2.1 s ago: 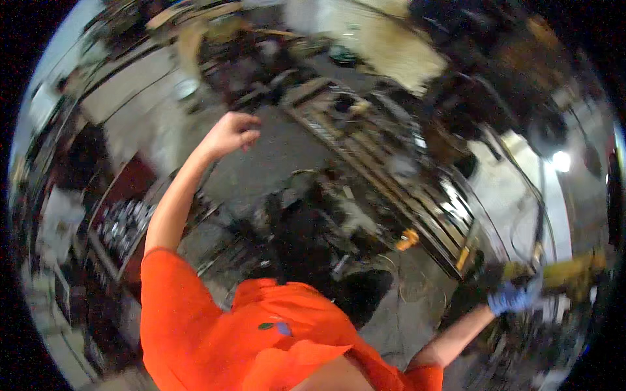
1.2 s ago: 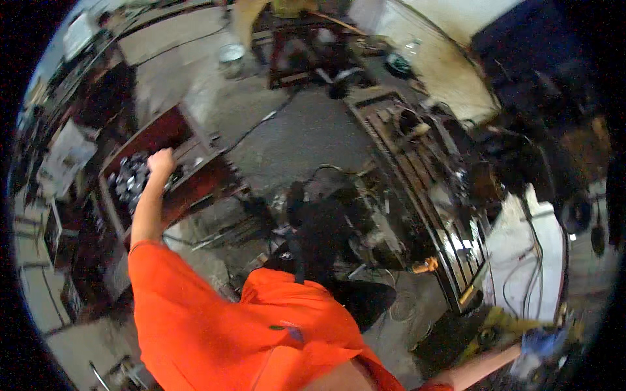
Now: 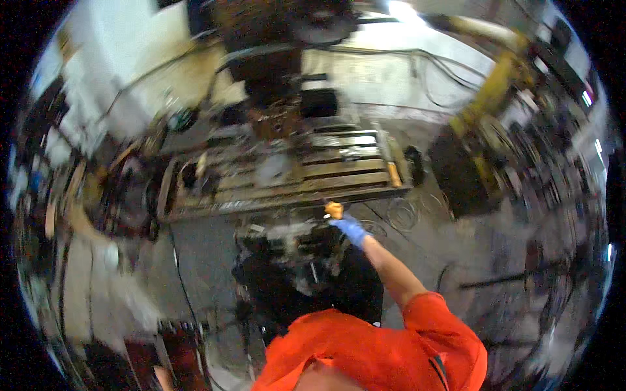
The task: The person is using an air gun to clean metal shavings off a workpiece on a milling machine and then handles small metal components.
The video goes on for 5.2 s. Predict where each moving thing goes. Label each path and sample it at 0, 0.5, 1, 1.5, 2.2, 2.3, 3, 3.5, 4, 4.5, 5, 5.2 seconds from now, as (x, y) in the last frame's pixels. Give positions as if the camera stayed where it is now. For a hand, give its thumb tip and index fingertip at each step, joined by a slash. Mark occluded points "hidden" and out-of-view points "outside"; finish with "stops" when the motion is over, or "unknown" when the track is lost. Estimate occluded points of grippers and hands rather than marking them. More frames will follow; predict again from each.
orange air blow gun: (334, 209) (347, 183) (296, 161) (327, 212) (331, 211) stops
wooden-handled oil brush: (201, 168) (201, 168) (201, 168) (201, 168) (201, 168) (201, 168) (201, 168) (201, 168) (201, 168) (226, 170) (263, 153) (263, 156)
long milling machine feed lever: (460, 25) (460, 25) (460, 25) (460, 25) (460, 25) (460, 25) (461, 37) (442, 71) (438, 74) (441, 76) (437, 79) (435, 83)
small metal block: hidden hidden (171, 270) (263, 172) (275, 155) (278, 151) (272, 148) (273, 148) hidden hidden hidden hidden
left hand: (160, 333)/(162, 333) (127, 315)/(132, 312) (161, 264)/(164, 262) (269, 177)/(264, 173) (277, 161)/(274, 152) (279, 156)/(276, 151) (274, 154)/(266, 150) (276, 152)/(266, 148) (204, 189)/(189, 177) (214, 181)/(214, 178) (259, 156)/(257, 153) (258, 158)/(257, 154)
right hand: (328, 221)/(329, 215) (340, 201)/(352, 185) (305, 174)/(313, 173) (334, 226)/(351, 220) (340, 217)/(346, 209) (348, 221)/(355, 209) (514, 49)/(494, 32) (484, 112)/(461, 99) (481, 115)/(458, 102) (468, 107)/(458, 105) (479, 121)/(461, 129) (472, 124)/(451, 115)

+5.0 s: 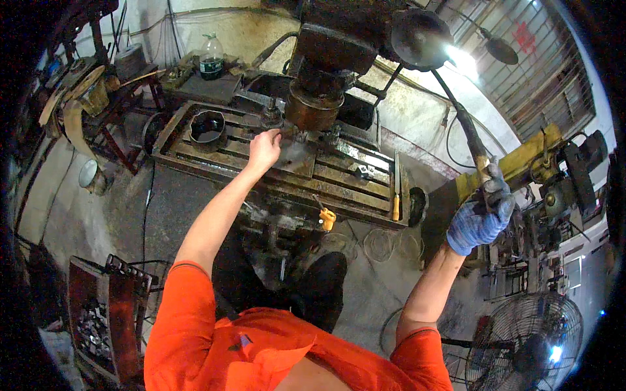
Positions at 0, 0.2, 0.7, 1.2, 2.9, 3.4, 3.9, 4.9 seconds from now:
wooden-handled oil brush: (286, 135) (284, 138) (293, 146) (291, 145) (279, 132) (203, 128) (197, 126) (197, 124)
long milling machine feed lever: (473, 142) (469, 144) (460, 150) (455, 156) hidden hidden (516, 82) (525, 80)
left hand: (279, 136)/(279, 131) (278, 138)/(278, 133) (279, 149)/(280, 145) (277, 150)/(279, 146) (263, 137)/(264, 136) (192, 138)/(193, 134) (181, 127)/(184, 123) (171, 130)/(170, 131)
right hand: (507, 200)/(487, 199) (499, 200)/(483, 183) (481, 199)/(470, 192) (476, 212)/(457, 200) (580, 118)/(563, 101) unknown

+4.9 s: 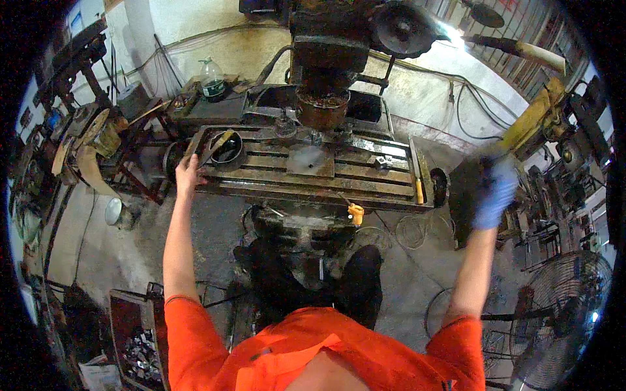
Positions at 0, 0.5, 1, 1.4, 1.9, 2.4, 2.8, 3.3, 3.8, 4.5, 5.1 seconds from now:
orange air blow gun: (356, 212) (362, 211) (347, 184) (334, 156) (374, 192) (346, 228) (358, 234) (365, 235) (345, 241) (313, 263) (360, 222)
small metal block: hidden hidden hidden hidden hidden hidden hidden (157, 308) (133, 310) (241, 234) (269, 237)
left hand: (195, 154)/(194, 154) (191, 183)/(194, 182) (189, 212)/(189, 206) (114, 280)/(113, 278) (149, 329)/(142, 327) (152, 320)/(146, 306) (154, 310)/(153, 304) (156, 312)/(156, 311) (138, 314)/(132, 309) (247, 232)/(247, 226) (271, 244)/(272, 233)
right hand: (490, 162)/(486, 153) (351, 217)/(356, 218) (352, 200)/(368, 197) (338, 169)/(351, 164) (383, 210)/(387, 204) (355, 245)/(365, 235) (363, 254)/(371, 246) (374, 251)/(380, 248) (354, 256)/(360, 250) (322, 276)/(331, 264) (361, 239)/(369, 237)

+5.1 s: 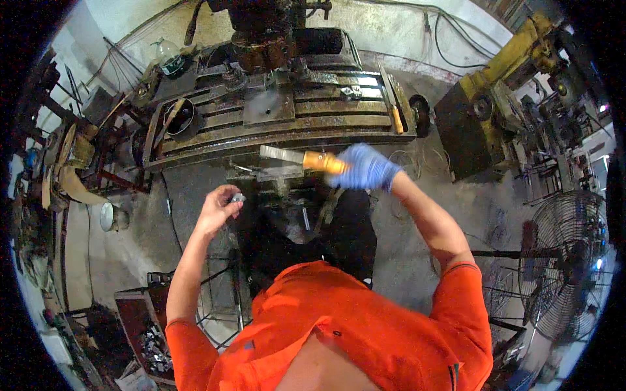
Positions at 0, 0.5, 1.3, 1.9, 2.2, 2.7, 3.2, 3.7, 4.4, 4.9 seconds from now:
orange air blow gun: (322, 162) (329, 150) stops
long milling machine feed lever: hidden hidden hidden hidden hidden hidden hidden (455, 8) (449, 15) (443, 23)
small metal block: (238, 198) (244, 163) (269, 89) (264, 94) (268, 90) (270, 84) (272, 82) (270, 83) (270, 84) hidden
left hand: (241, 205)/(240, 193) (244, 167)/(244, 149) (263, 105)/(268, 91) (263, 102)/(261, 89) (269, 98)/(266, 91) (274, 90)/(269, 84) (275, 88)/(268, 78) (273, 87)/(265, 82) (272, 89)/(262, 88) (220, 139)/(219, 128)
right hand: (331, 181)/(342, 177) (327, 153)/(338, 157) (380, 196)/(381, 193) (385, 199)/(385, 195) (388, 201)/(388, 200) (414, 174)/(415, 165) unknown

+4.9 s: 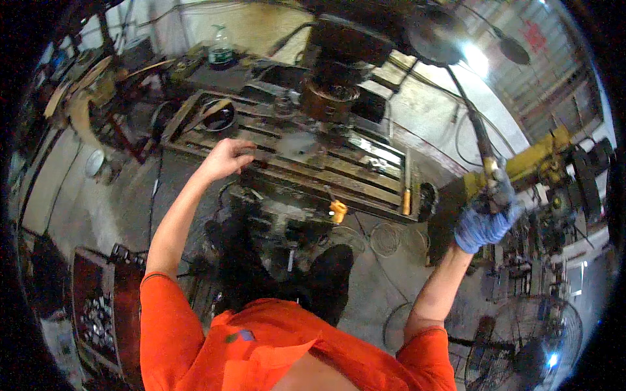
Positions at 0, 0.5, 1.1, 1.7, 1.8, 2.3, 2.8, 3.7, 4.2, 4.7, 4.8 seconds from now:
orange air blow gun: (337, 209) (337, 209) (337, 209) (337, 209) (337, 209) (337, 209) (337, 209) (381, 183) (330, 163) (328, 190) (335, 217)
long milling machine feed lever: (483, 142) (486, 155) (479, 143) (485, 144) (488, 144) (505, 134) (537, 110) (546, 98) stops
small metal block: hidden hidden hidden hidden hidden (113, 274) (95, 274) (150, 211) (168, 207) (239, 186) (263, 177)
left hand: (251, 159)/(254, 147) (92, 260)/(87, 251) (113, 291)/(108, 287) (117, 278)/(111, 268) (117, 278)/(111, 268) (118, 273)/(112, 266) (90, 272)/(90, 275) (144, 203)/(143, 203) (163, 200)/(163, 198) (239, 185)/(238, 185) (264, 174)/(262, 174)
right hand: (509, 194)/(500, 186) (483, 180)/(505, 186) (487, 187)/(494, 181) (520, 203)/(507, 176) (525, 204)/(511, 175) (551, 186)/(538, 163) (554, 181)/(553, 159) (370, 197)/(383, 190) (335, 182)/(340, 181) (328, 208)/(339, 208) (336, 236)/(351, 235)

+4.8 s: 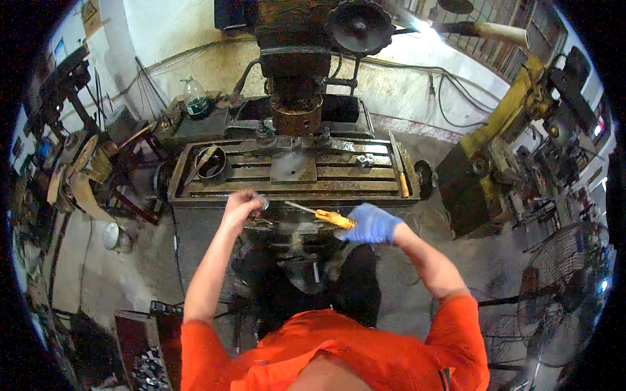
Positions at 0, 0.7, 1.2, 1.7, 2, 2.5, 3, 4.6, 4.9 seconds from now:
orange air blow gun: (333, 218) (345, 211) stops
wooden-handled oil brush: (202, 163) (202, 163) (202, 163) (202, 163) (202, 163) (202, 163) (202, 163) (284, 150) (279, 153)
long milling machine feed lever: (474, 29) (474, 29) (474, 29) (475, 35) (443, 88) (436, 98) (438, 99) (437, 102) (434, 108)
small metal block: (262, 203) (285, 159) (295, 145) (296, 144) (294, 144) (293, 145) (293, 145) hidden hidden
left hand: (262, 201)/(260, 201) (284, 165)/(284, 157) (294, 151)/(290, 146) (298, 149)/(289, 143) (295, 150)/(285, 147) (293, 150)/(284, 151) (294, 150)/(284, 149) (277, 153)/(276, 150) (270, 158)/(269, 156)
right hand: (340, 234)/(356, 229) (342, 220)/(351, 216) (404, 219)/(406, 216) (535, 53)/(524, 36) (519, 131)/(490, 122) (502, 140)/(477, 130) (491, 140)/(468, 135) (489, 141)/(467, 141) (476, 144)/(459, 138)

